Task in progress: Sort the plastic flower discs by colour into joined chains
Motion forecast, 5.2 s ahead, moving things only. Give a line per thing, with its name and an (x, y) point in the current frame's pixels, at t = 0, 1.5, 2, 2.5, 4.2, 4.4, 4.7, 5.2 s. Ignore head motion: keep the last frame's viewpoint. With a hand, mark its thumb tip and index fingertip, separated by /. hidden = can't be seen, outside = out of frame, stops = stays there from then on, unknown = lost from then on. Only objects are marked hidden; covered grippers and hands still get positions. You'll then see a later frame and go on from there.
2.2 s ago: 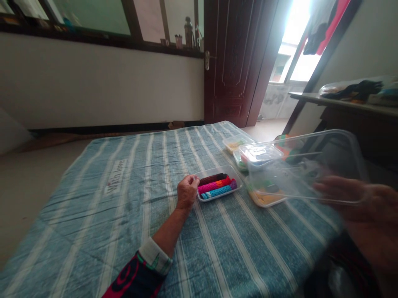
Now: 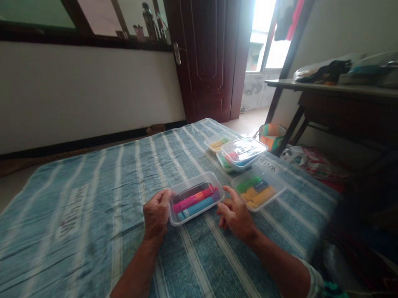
clear plastic tub for orange and blue discs: (244, 153) (237, 154) (240, 154) (239, 154) (188, 166) stops
clear plastic tub for green and purple discs: (229, 165) (229, 165) (229, 165) (229, 165) (229, 165) (232, 162) (234, 159) (230, 158)
clear plastic lid: (244, 149) (237, 150) (240, 148) (239, 150) (187, 162) stops
bunch of orange and blue flower discs: (243, 154) (236, 155) (240, 156) (238, 154) (187, 165) stops
bunch of green and purple flower discs: (229, 166) (229, 166) (229, 166) (229, 166) (229, 166) (232, 161) (235, 157) (230, 157)
left hand: (171, 192)/(173, 191) (220, 160)/(216, 154) (230, 153)/(225, 143) (235, 163)/(224, 151) (177, 172)/(169, 166) stops
right hand: (219, 203)/(222, 188) (253, 144)/(257, 150) (255, 139)/(253, 142) (255, 144)/(255, 145) (241, 137)/(242, 139) unknown

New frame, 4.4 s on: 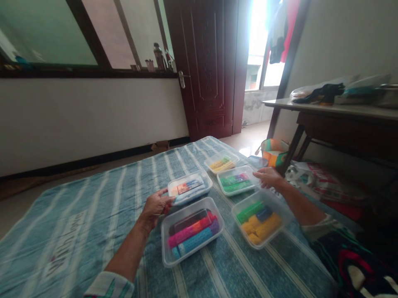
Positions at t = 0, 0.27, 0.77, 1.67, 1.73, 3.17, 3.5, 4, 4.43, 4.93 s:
clear plastic tub for yellow, green and navy discs: (259, 220) (259, 220) (259, 220) (256, 220) (255, 220) (252, 218) (252, 218) (251, 218) (251, 223) (249, 223)
clear plastic lid: (261, 216) (261, 216) (261, 216) (257, 215) (256, 215) stops
bunch of yellow, green and navy flower discs: (259, 222) (259, 222) (259, 222) (257, 222) (256, 222) (251, 220) (250, 220) (251, 220) (251, 225) (249, 224)
left hand: (178, 198)/(170, 190) (177, 198)/(171, 190) (177, 198)/(169, 190) (177, 199)/(173, 195) (176, 199)/(174, 196) (167, 223)/(164, 220) (169, 225)/(166, 222) (170, 227)/(167, 225) stops

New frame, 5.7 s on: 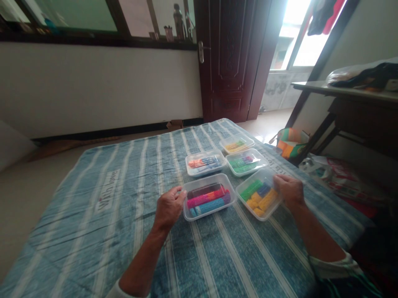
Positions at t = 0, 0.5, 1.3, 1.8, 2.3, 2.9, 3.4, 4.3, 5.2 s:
clear plastic lid: (208, 195) (207, 194) (213, 192) (337, 170) (306, 191) hidden hidden hidden hidden
clear plastic lid: (261, 192) (263, 191) (237, 203) (337, 170) (306, 189) hidden hidden hidden hidden
clear plastic lid: (205, 161) (205, 161) (205, 161) (205, 161) (204, 160) (215, 157) (242, 158) (257, 150) (306, 185)
clear plastic lid: (246, 160) (246, 160) (246, 160) (246, 160) (246, 160) (245, 161) (243, 162) (257, 152) (306, 187)
left hand: (186, 193)/(185, 189) (181, 192)/(181, 190) (205, 195)/(205, 195) (187, 170)/(183, 168) (188, 168)/(189, 171) (196, 164)/(198, 166) (226, 168)/(228, 172) (238, 159)/(233, 155) (225, 149)/(223, 149)
right hand: (274, 177)/(272, 177) (283, 174)/(281, 175) (259, 184)/(259, 184) (354, 174)/(359, 167) (294, 196)/(293, 195) (254, 155)/(258, 158) (263, 156)/(260, 157) unknown

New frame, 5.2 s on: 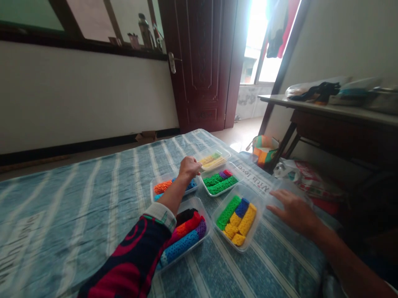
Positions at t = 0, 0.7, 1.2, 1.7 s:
clear plastic lid: (213, 160) (214, 158) (237, 164) (292, 202)
left hand: (202, 166)/(200, 167) (202, 164)/(200, 163) (217, 166)/(216, 161) (205, 188)/(205, 185)
right hand: (271, 205)/(270, 195) (274, 203)/(270, 199) (263, 167)/(261, 172) (314, 212)/(306, 203)

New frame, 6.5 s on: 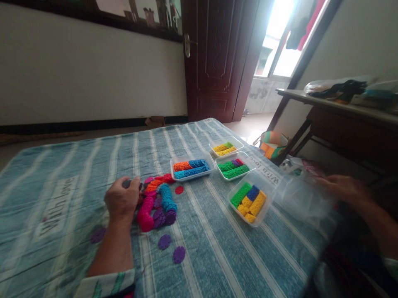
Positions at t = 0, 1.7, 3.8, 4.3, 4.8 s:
clear plastic tub for yellow, green and navy discs: (250, 201) (149, 173) hidden (303, 200) (303, 200)
bunch of pink, brown, red and blue flower discs: (156, 204) (131, 234) stops
bunch of yellow, green and navy flower discs: (249, 202) (144, 184) (158, 205) stops
left hand: (138, 179)/(132, 179) (115, 179)/(135, 180) (131, 189)/(134, 187) (130, 188)/(133, 186) (133, 185)/(135, 186)
right hand: (314, 179)/(321, 185) (148, 160)/(146, 155) unknown

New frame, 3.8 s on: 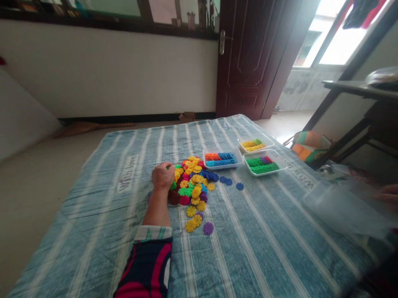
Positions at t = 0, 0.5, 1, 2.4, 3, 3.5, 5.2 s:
clear plastic tub for orange and blue discs: (221, 160) (221, 160) hidden hidden (277, 161) hidden (292, 177)
bunch of orange and blue flower discs: (220, 159) (220, 159) hidden (192, 189) stops
left hand: (171, 167)/(173, 166) (171, 166)/(173, 166) (174, 164)/(174, 166) (187, 161)/(187, 162) stops

